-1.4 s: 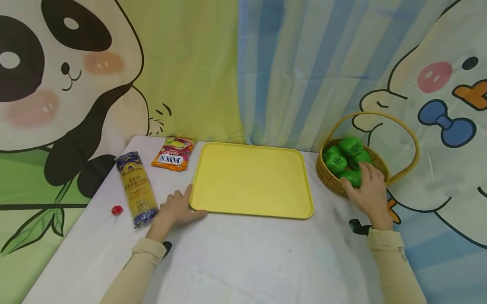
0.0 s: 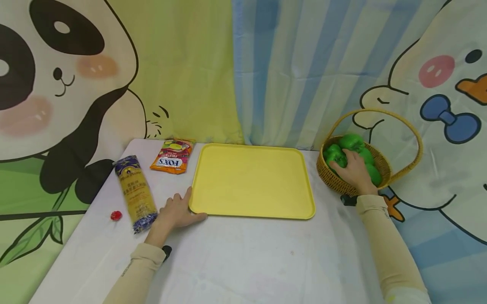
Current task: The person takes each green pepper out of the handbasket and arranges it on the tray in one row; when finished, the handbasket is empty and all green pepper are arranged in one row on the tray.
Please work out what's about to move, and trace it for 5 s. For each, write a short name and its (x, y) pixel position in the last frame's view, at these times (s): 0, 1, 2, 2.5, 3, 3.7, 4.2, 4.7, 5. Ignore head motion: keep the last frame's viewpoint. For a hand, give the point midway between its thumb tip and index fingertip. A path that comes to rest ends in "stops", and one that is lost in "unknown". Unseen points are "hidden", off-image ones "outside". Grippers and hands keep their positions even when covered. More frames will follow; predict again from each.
green bell pepper: (336, 158) (335, 158) (336, 158) (340, 156) (337, 155) (316, 163) (300, 174) (294, 177) (291, 177)
right hand: (337, 155) (333, 156) (335, 155) (340, 152) (334, 151) (314, 160) (297, 171) (290, 175) (287, 175)

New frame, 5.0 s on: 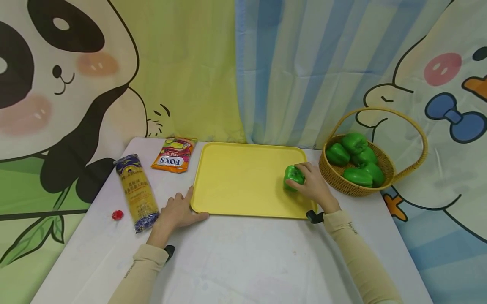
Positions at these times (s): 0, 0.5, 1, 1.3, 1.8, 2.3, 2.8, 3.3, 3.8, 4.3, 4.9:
green bell pepper: (294, 177) (292, 176) (288, 175) (281, 175) (260, 173) (234, 171) (209, 170) (201, 168) stops
right hand: (290, 174) (286, 174) (282, 175) (275, 176) (254, 172) (226, 171) (202, 170) (193, 166) (194, 166) (195, 166) (216, 166)

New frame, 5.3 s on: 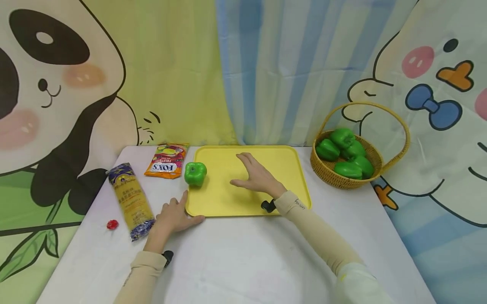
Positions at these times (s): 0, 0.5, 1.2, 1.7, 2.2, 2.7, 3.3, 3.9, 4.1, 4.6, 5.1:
green bell pepper: (348, 170) (348, 170) (348, 170) (348, 170) (348, 170) (347, 168) (345, 167) (338, 164) (337, 163) (334, 161) (332, 160)
right hand: (232, 169) (262, 163) (294, 158) (329, 152) (345, 156) (345, 161) (342, 164) (339, 162) (338, 162) (334, 160) (329, 157)

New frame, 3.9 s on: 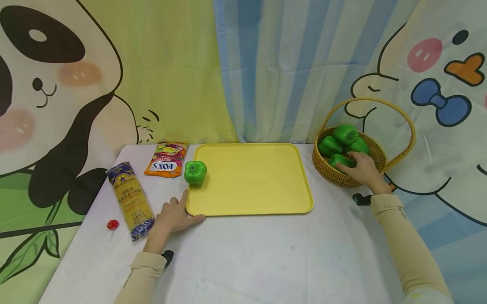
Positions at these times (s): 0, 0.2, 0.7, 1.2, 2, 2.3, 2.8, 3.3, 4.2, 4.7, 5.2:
green bell pepper: (340, 162) (339, 161) (337, 159) (335, 157) (337, 156) (338, 153) (330, 151) (316, 153) (285, 171) (282, 174) (281, 174)
right hand: (341, 160) (340, 159) (336, 158) (331, 155) (337, 151) (339, 149) (331, 148) (318, 150) (286, 168) (284, 172) (283, 170)

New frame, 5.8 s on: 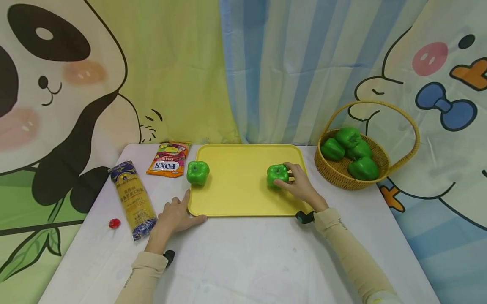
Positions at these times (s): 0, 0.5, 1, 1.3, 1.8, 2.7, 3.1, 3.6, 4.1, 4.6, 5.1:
green bell pepper: (278, 176) (269, 175) (258, 173) (247, 173) (230, 173) (220, 172) stops
right hand: (277, 172) (269, 170) (257, 170) (246, 169) (229, 169) (218, 169) (218, 169) (226, 172) (252, 168) (281, 161) (310, 154)

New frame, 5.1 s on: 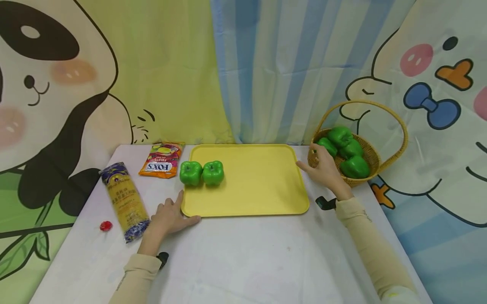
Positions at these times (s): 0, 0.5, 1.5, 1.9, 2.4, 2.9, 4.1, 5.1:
green bell pepper: (355, 167) (355, 167) (352, 166) (352, 167) (352, 166) (351, 166) (350, 166) (345, 156)
right hand: (303, 154) (332, 152) (351, 155) (352, 156) (353, 157) (353, 160) (350, 159) (346, 153)

